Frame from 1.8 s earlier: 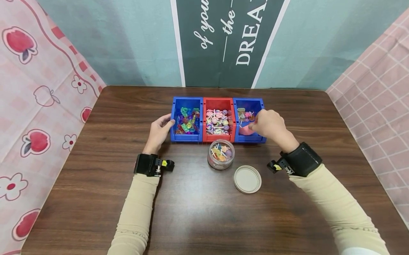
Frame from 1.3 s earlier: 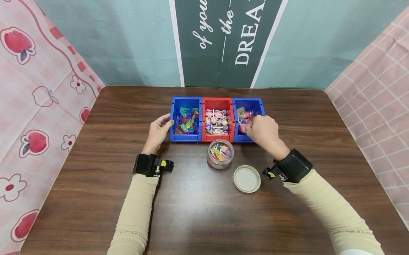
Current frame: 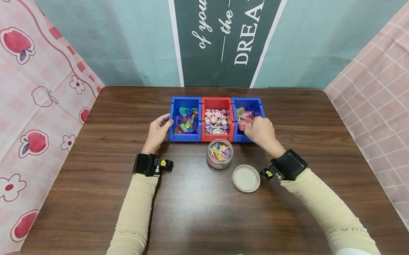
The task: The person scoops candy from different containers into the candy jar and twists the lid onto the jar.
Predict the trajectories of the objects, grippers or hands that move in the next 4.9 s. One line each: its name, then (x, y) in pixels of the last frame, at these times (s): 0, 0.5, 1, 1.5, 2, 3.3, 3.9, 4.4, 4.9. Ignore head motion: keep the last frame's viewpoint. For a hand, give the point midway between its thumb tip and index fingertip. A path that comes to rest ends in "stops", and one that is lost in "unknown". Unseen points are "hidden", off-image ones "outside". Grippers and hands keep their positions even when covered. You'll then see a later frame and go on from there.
pink plastic scoop: (245, 123) (245, 122) (245, 121) (245, 121) (247, 122) (251, 122) (253, 122) (257, 121) (252, 129)
bunch of yellowish lollipop candies: hidden hidden hidden hidden hidden (243, 114) (244, 115) (244, 114) (241, 124)
right hand: (256, 129) (253, 128) (253, 130) (254, 128) (257, 131) (263, 127) (267, 127) (272, 127) (270, 134)

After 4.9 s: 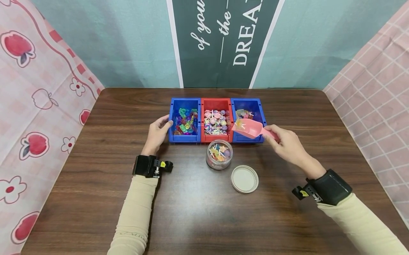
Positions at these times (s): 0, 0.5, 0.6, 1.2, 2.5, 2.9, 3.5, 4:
pink plastic scoop: (251, 129) (246, 145) (245, 146) (245, 147) (245, 147) (246, 148) (261, 128) (249, 129)
bunch of yellowish lollipop candies: (240, 125) (232, 143) (231, 144) (230, 147) (219, 151) stops
right hand: (269, 134) (263, 148) (262, 150) (262, 152) (262, 151) (264, 152) (277, 132) (264, 131)

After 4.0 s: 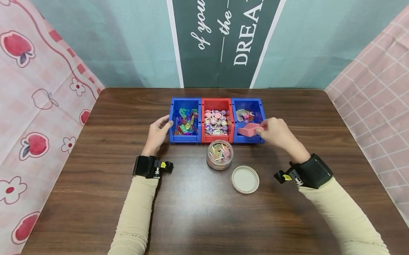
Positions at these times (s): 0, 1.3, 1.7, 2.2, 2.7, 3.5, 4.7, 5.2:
pink plastic scoop: (250, 130) (244, 122) (245, 122) (244, 122) (245, 121) (245, 120) (247, 119) (249, 119)
right hand: (265, 131) (252, 129) (252, 130) (253, 130) (252, 130) (253, 127) (256, 127) (260, 129)

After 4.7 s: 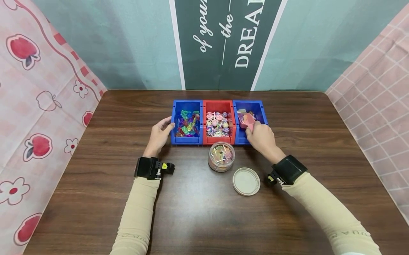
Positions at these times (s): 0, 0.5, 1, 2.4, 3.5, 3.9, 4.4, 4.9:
pink plastic scoop: (248, 121) (250, 121) (251, 122) (244, 150) (242, 149) (243, 150) (260, 132) (254, 131)
bunch of purple and orange lollipop candies: hidden (247, 117) (247, 118) (236, 152) (221, 153) (221, 153) (221, 153) hidden
right hand: (257, 129) (261, 131) (264, 131) (262, 155) (258, 152) (260, 152) (278, 135) (270, 139)

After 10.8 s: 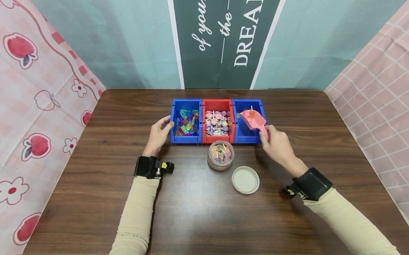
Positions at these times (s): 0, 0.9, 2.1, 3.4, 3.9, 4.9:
pink plastic scoop: (255, 121) (246, 144) (242, 149) (258, 131) (257, 127) (245, 121)
bunch of pink and orange lollipop candies: (250, 114) (234, 140) (227, 150) (220, 151) stops
right hand: (269, 132) (264, 151) (260, 153) (278, 136) (273, 133) (256, 126)

